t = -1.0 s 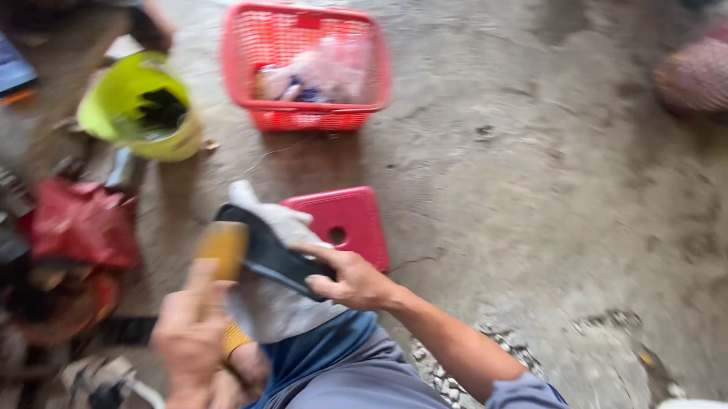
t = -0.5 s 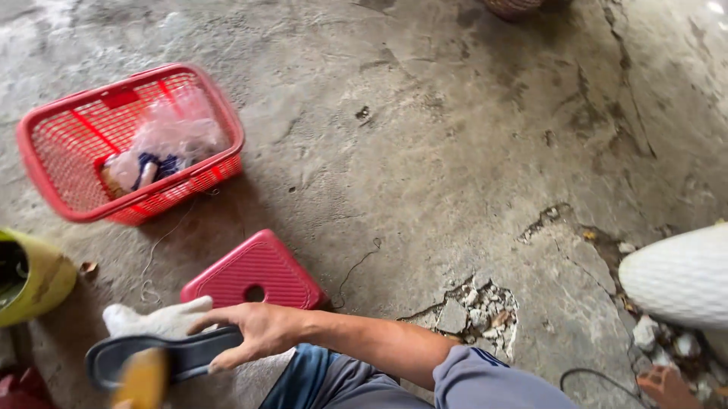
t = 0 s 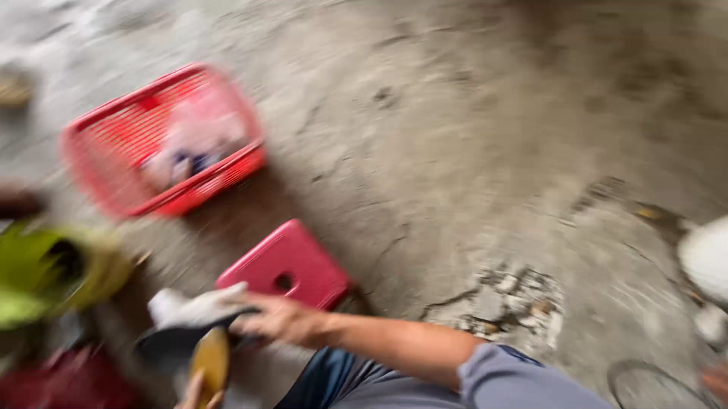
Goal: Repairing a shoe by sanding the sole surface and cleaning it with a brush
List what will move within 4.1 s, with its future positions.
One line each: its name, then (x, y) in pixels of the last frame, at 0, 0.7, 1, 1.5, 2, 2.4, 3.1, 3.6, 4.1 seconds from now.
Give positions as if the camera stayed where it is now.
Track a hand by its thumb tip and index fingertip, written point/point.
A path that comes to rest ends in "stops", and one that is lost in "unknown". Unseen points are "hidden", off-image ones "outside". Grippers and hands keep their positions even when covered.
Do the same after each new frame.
black shoe insole: (196, 340) (198, 339) (194, 336) (196, 339) (205, 336) (211, 332) (196, 352) outside outside
wooden shoe brush: (209, 367) (130, 380) (191, 351) (185, 359) (202, 366) (143, 374) outside outside outside
left hand: (223, 389)/(205, 367) (171, 383)/(146, 371) (207, 370)/(183, 351) (199, 375)/(174, 359) (219, 386)/(195, 367) (160, 389)/(138, 374) outside outside outside
right hand: (235, 327)/(217, 303) (227, 296)/(200, 315) (246, 272)/(198, 316) (229, 296)/(197, 316) (231, 304)/(209, 313) (243, 290)/(219, 307) (236, 322)/(214, 327) outside outside

